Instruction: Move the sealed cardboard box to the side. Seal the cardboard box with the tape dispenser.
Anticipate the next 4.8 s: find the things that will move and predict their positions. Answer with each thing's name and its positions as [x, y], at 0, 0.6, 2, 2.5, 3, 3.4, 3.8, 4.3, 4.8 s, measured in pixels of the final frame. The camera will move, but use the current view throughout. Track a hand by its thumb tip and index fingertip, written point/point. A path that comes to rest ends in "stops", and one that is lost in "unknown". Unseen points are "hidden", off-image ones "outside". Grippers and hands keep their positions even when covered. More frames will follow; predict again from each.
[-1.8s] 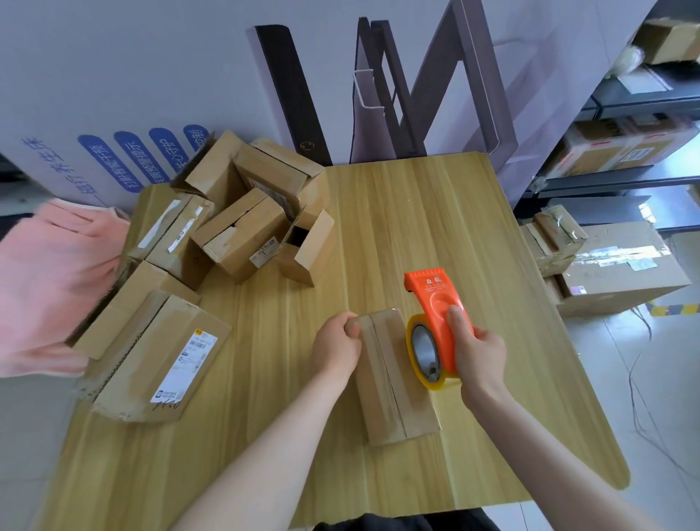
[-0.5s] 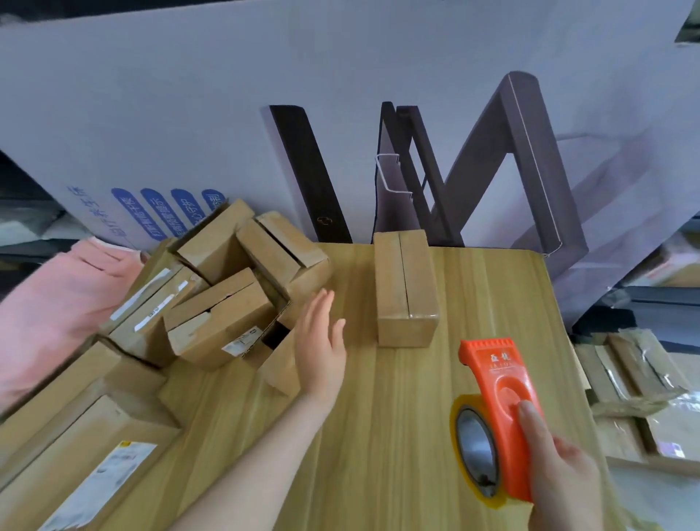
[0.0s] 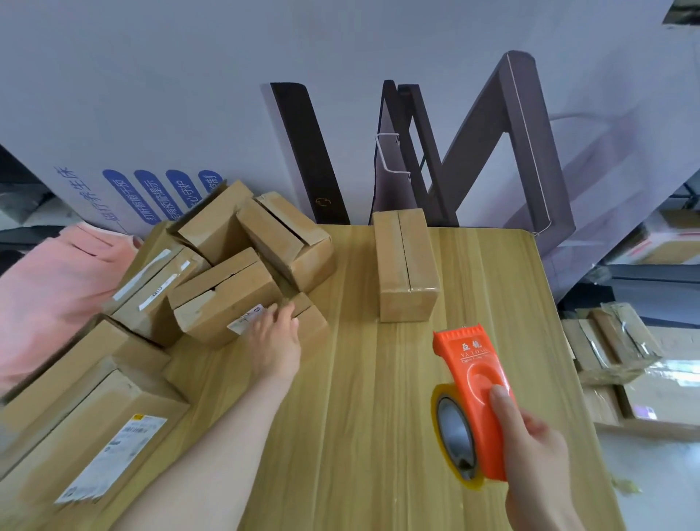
orange tape dispenser: [470, 400] [412, 500] outside [394, 506] [380, 469] [375, 471] [375, 467] [372, 472] [377, 476]
small cardboard box: [303, 326] [337, 482] [323, 475] [323, 475] [323, 475] [323, 475] [323, 475] [315, 478] [329, 480]
left hand: [289, 323]/[288, 311] [324, 442]/[339, 414] [252, 442]/[252, 444] [234, 451]/[227, 458] [239, 467]/[239, 472] [247, 469]/[245, 473] [264, 463]/[262, 465] [259, 467]/[259, 459] [321, 423]/[332, 411]
right hand: [489, 386]/[479, 408] [432, 496]/[422, 520] outside [381, 491]/[413, 507] [360, 465]/[391, 460] [366, 466]/[391, 464] [365, 460]/[391, 462] [365, 465]/[390, 471] [372, 470]/[394, 477]

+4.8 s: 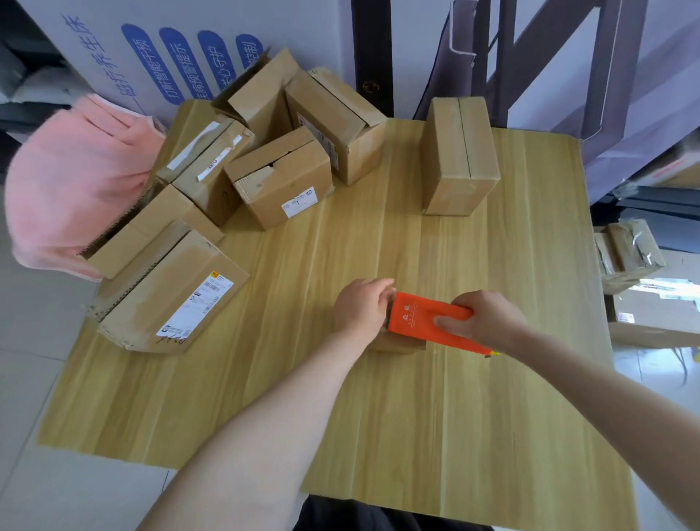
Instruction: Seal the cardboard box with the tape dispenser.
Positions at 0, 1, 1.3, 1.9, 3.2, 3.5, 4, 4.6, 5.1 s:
orange tape dispenser: [437, 323] [471, 323] [477, 323] [488, 328] [493, 360] [522, 377] [480, 348] [459, 354] [467, 357]
small cardboard box: [392, 328] [397, 325] [398, 325] [379, 359] [379, 359] [379, 359] [379, 359] [384, 337] [398, 347]
left hand: [384, 286]/[391, 280] [414, 311]/[396, 299] [417, 309]/[395, 304] [401, 276]/[415, 286] [402, 291]/[402, 292] [380, 283]/[377, 282] [372, 292]/[369, 295] [361, 290]/[345, 293] [383, 314]/[371, 296]
right hand: [435, 318]/[451, 325] [461, 312]/[485, 316] [454, 301]/[483, 310] [497, 326]/[499, 335] [501, 361]/[509, 369] [530, 375]/[537, 386] [477, 336]/[496, 354] [458, 343]/[481, 358] [470, 345]/[488, 363]

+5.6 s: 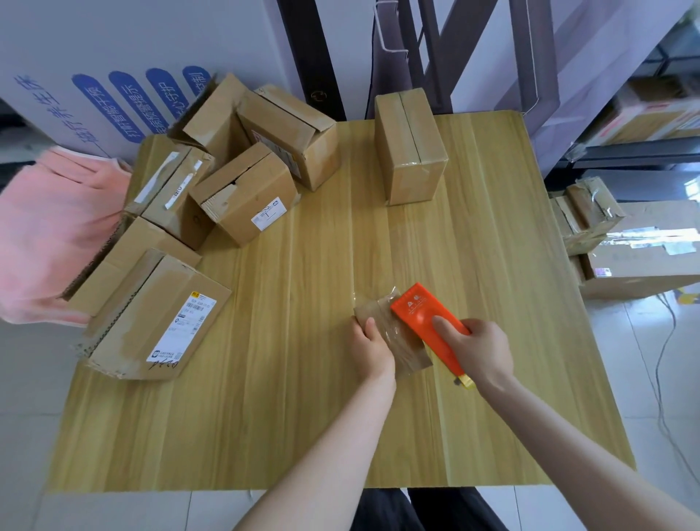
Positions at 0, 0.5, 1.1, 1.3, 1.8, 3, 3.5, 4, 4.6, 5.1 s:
orange tape dispenser: [434, 328] [439, 312] [433, 309] [432, 311] [429, 311] [465, 312] [438, 312] [425, 310] [483, 352] [471, 362]
small cardboard box: [394, 335] [391, 341] [391, 344] [392, 343] [388, 339] [381, 345] [370, 361] stops
left hand: [366, 319]/[365, 314] [373, 311]/[372, 294] [381, 314]/[391, 302] [383, 312]/[397, 307] [360, 315]/[358, 315] [376, 322]/[360, 315] [380, 256]/[390, 269] [374, 271]/[370, 269] [336, 293]/[338, 284] [360, 311]/[361, 309]
right hand: [436, 318]/[447, 345] [455, 296]/[448, 326] [447, 292]/[443, 320] [445, 294]/[441, 324] [443, 295]/[437, 324] [484, 299]/[479, 327] [445, 312]/[442, 318] [436, 313]/[438, 316] [488, 352]/[497, 358] [468, 350]/[487, 364]

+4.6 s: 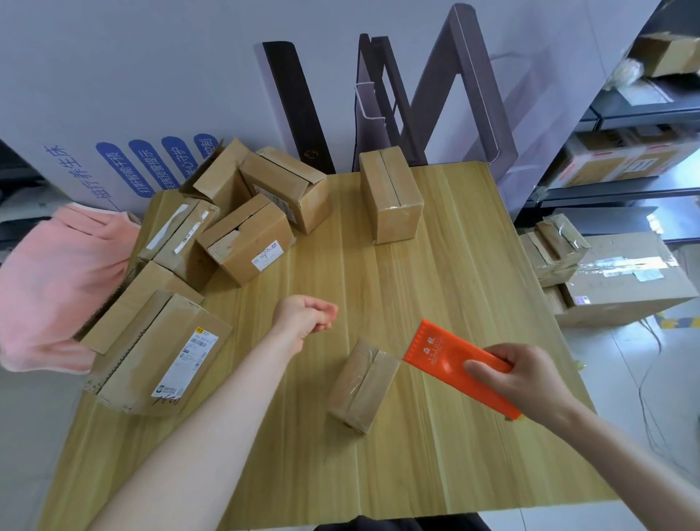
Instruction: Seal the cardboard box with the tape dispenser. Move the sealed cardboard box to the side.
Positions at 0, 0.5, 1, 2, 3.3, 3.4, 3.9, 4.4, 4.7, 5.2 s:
orange tape dispenser: [463, 367] [456, 381] [437, 371] [417, 349] [413, 348] [413, 347] [413, 347] [417, 344] [438, 326] [436, 280]
small cardboard box: [364, 385] [364, 385] [364, 387] [379, 380] [375, 383] [376, 383] [372, 383] [370, 379] [363, 335] [357, 216]
left hand: [330, 321]/[331, 313] [353, 340]/[354, 337] [354, 344]/[344, 336] [355, 359]/[342, 353] [363, 355]/[355, 336] [358, 351]/[351, 341] [350, 353]/[338, 348] [349, 371]/[324, 367] [358, 344]/[346, 343] [355, 212]/[334, 219]
right hand: [467, 366]/[475, 371] [453, 369]/[471, 382] [432, 360]/[456, 371] [430, 332]/[426, 360] [425, 330]/[420, 356] [425, 329]/[420, 355] [423, 328]/[419, 354] [430, 327]/[424, 354] [450, 310]/[446, 339] [446, 263]/[443, 288]

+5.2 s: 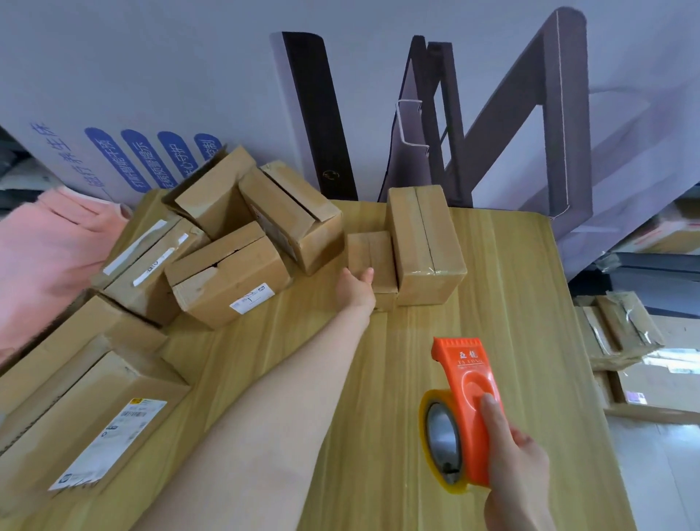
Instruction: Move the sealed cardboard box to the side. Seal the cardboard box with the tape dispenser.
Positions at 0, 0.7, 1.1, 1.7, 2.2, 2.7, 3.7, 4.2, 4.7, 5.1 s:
orange tape dispenser: [462, 411] [426, 358] [438, 338] [483, 419] [430, 528] outside outside outside [383, 506] [382, 504]
medium cardboard box with loose flaps: [291, 215] [291, 206] [292, 215] [331, 398] [316, 476] [312, 484] stops
left hand: [368, 268]/[342, 268] [331, 191]/[264, 193] [323, 200]/[272, 193] [311, 474]/[323, 367] [275, 502]/[354, 486] [336, 445]/[349, 450] [204, 419]/[211, 409] [218, 438]/[215, 435] [244, 430]/[242, 427] [235, 437]/[240, 426]
right hand: [481, 389]/[471, 424] [442, 339]/[438, 370] [457, 326]/[450, 357] [517, 410]/[505, 453] [456, 514]/outside outside outside [386, 523]/outside [361, 480]/[405, 489] [361, 482]/[404, 491]

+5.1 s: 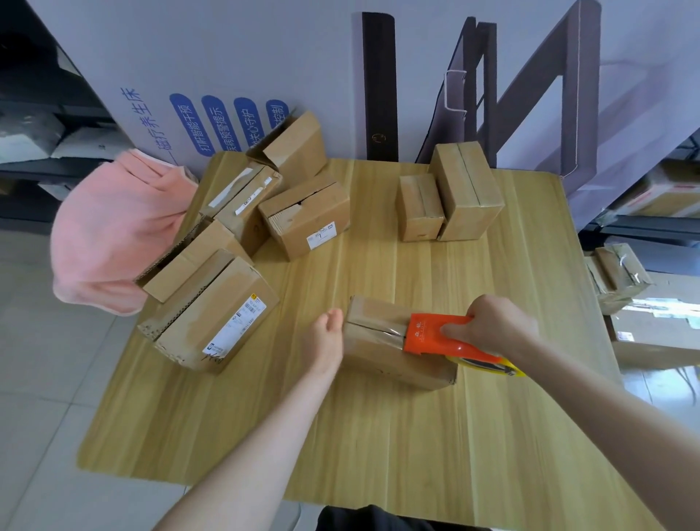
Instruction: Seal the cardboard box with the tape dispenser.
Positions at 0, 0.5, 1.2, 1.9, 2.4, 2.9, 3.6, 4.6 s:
orange tape dispenser: [457, 340] [461, 340] [545, 375] [498, 353] [514, 323] [511, 339] [519, 359] [548, 389]
medium cardboard box with loose flaps: [397, 344] [402, 344] [406, 341] [405, 340] [404, 381] stops
left hand: [341, 312]/[335, 314] [405, 305]/[399, 309] [405, 304]/[396, 312] [417, 322]/[405, 311] [415, 307]/[412, 301] [461, 297]/[454, 292] [458, 311]/[450, 314] [399, 307]/[411, 302]
right hand: [443, 327]/[472, 333] [448, 323]/[477, 336] [541, 366]/[563, 380] [493, 334]/[514, 351] [525, 322]/[523, 330] [520, 340]/[520, 347] [538, 368]/[536, 371] [551, 381]/[561, 397]

